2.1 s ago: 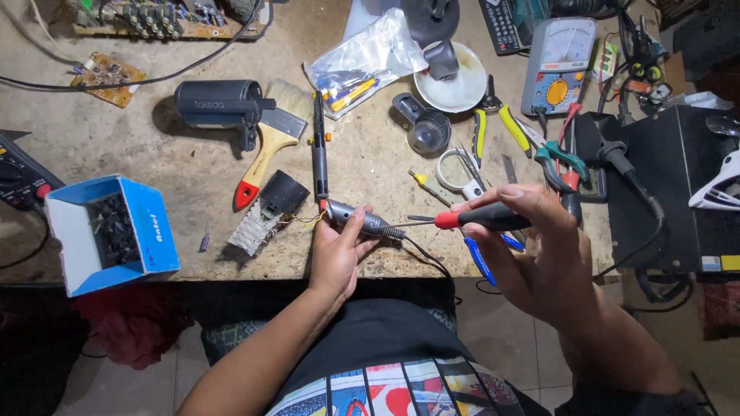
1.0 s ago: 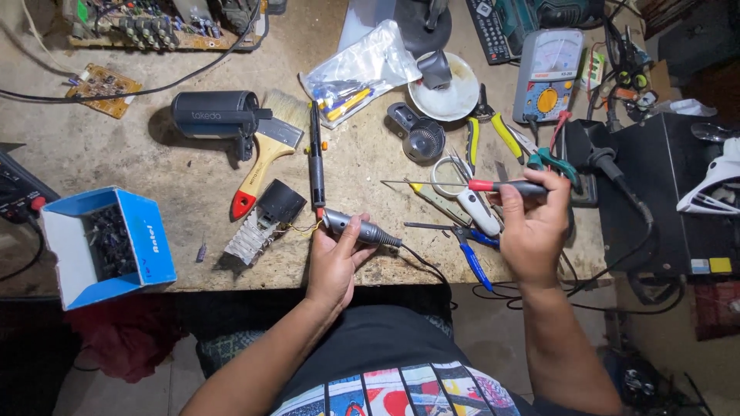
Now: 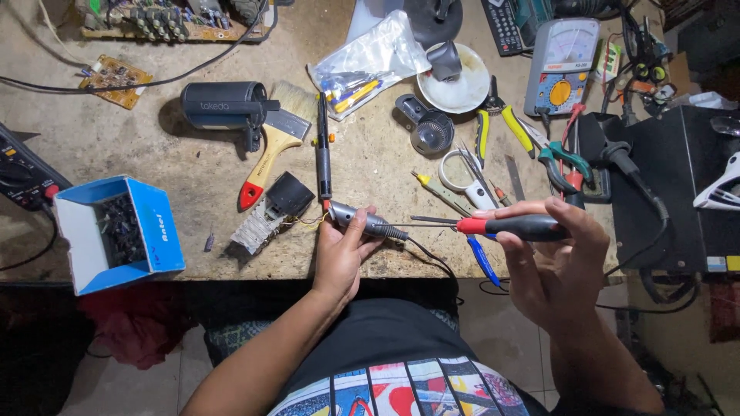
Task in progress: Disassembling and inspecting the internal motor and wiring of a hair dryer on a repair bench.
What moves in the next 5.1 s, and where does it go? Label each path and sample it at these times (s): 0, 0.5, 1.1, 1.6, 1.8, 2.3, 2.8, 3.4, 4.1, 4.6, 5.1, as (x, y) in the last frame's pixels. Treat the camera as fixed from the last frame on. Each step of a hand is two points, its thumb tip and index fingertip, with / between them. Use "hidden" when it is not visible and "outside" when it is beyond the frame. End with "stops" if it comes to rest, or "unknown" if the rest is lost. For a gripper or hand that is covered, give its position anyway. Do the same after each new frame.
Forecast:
red and black screwdriver: (488, 226) (451, 242) (440, 248) (425, 245) (419, 248) (427, 242) (433, 243) (425, 250) (410, 235) (424, 228) (425, 226)
right hand: (504, 241)/(544, 209) (461, 260)/(480, 236) (408, 255)/(413, 226) (407, 254)/(406, 228) (405, 256)/(402, 229) (411, 252)/(425, 223) (415, 249)/(429, 225) (408, 251)/(416, 231) (396, 244)/(419, 211) (415, 237)/(436, 191) (417, 235)/(445, 206)

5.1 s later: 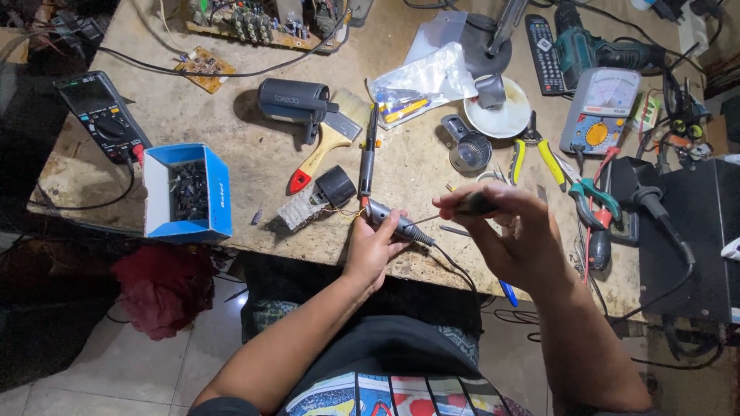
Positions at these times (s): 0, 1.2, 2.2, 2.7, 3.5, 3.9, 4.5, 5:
red and black screwdriver: (462, 207) (454, 217) (573, 237) (559, 234) stops
gray hair dryer handle with cord: (393, 221) (394, 221) (397, 225) (402, 228) (405, 231) (406, 236) (410, 246) (407, 240)
hair dryer motor and heating element assembly: (318, 198) (318, 198) (318, 198) (318, 198) (326, 198) (323, 196) (337, 210) (339, 212)
left hand: (395, 211)/(383, 209) (398, 207)/(386, 206) (399, 218)/(390, 210) (401, 220)/(395, 209) (352, 187)/(324, 162) (359, 185)/(328, 168) (345, 170)/(344, 168) (340, 178)/(349, 176)
right hand: (452, 218)/(484, 187) (441, 227)/(461, 208) (572, 250)/(579, 256) (454, 245)/(461, 219) (409, 253)/(407, 217) (410, 255)/(405, 219) (412, 251)/(413, 228) (406, 252)/(408, 223)

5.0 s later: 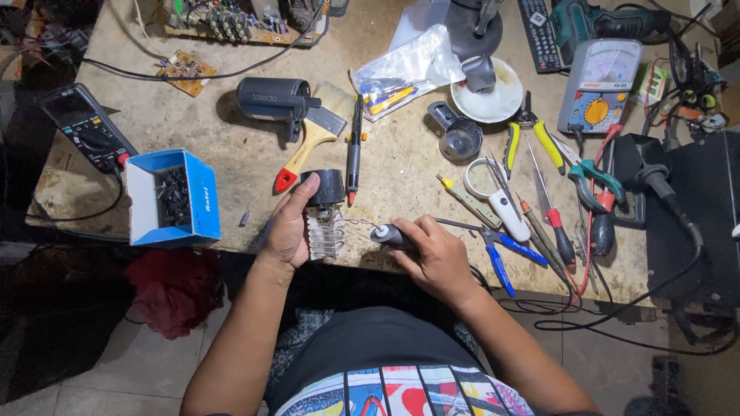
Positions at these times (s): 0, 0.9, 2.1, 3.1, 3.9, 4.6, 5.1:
gray hair dryer handle with cord: (394, 237) (408, 245) (405, 240) (425, 248) (436, 183) (449, 235) (449, 235)
hair dryer motor and heating element assembly: (324, 211) (339, 215) (347, 213) (386, 198) (398, 185) stops
metal tweezers: (499, 183) (499, 183) (499, 183) (499, 183) (499, 183) (499, 183) (514, 200)
left hand: (319, 179)/(330, 175) (335, 180)/(341, 171) (336, 182)/(336, 172) (395, 160)/(395, 164) (379, 170)/(374, 167) (400, 177)/(408, 156) (400, 174)/(408, 147)
right hand: (394, 249)/(394, 219) (388, 259)/(392, 226) (389, 248)/(390, 211) (416, 258)/(427, 211) (428, 184)/(433, 155) (488, 206)/(496, 186) (509, 193)/(508, 183)

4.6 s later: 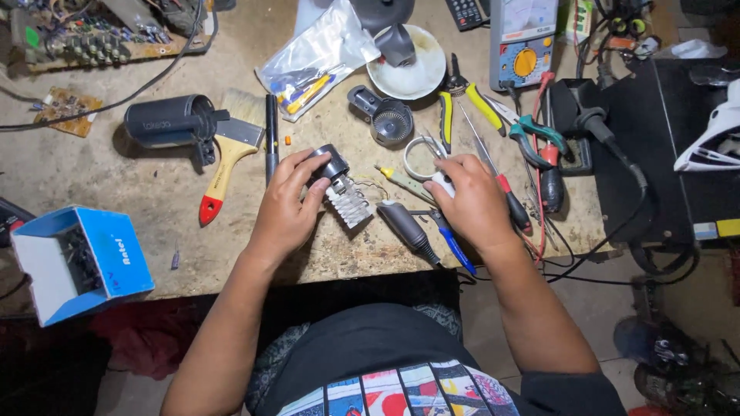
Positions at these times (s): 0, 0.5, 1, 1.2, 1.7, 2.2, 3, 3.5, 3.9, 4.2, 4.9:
metal tweezers: (439, 153) (455, 176) (455, 211) (437, 210) (424, 197) (414, 198) (383, 219) (381, 219) stops
left hand: (326, 181)/(329, 156) (326, 176)/(327, 145) (326, 185)/(335, 158) (327, 190)/(342, 172) (333, 192)/(344, 181) (340, 189)/(341, 181) stops
right hand: (431, 186)/(435, 163) (448, 169)/(446, 159) (430, 217)/(444, 207) (425, 210)/(433, 207) (417, 198)/(422, 191) (406, 202)/(418, 195) (372, 219)/(368, 211) stops

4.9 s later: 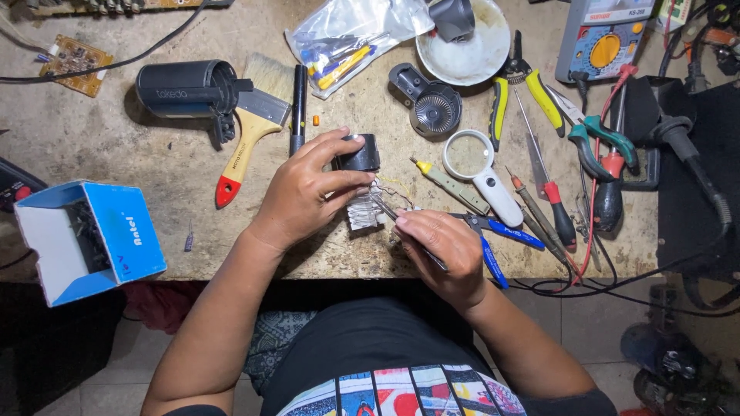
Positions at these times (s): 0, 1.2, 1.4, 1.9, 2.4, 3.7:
metal tweezers: (409, 232) (409, 225) (408, 227) (406, 229) (409, 232) (383, 242)
right hand: (399, 232)/(396, 224) (403, 227)/(395, 221) (403, 232)/(392, 223) (403, 238)/(393, 226) (402, 235)/(394, 225) (381, 246)/(374, 234)

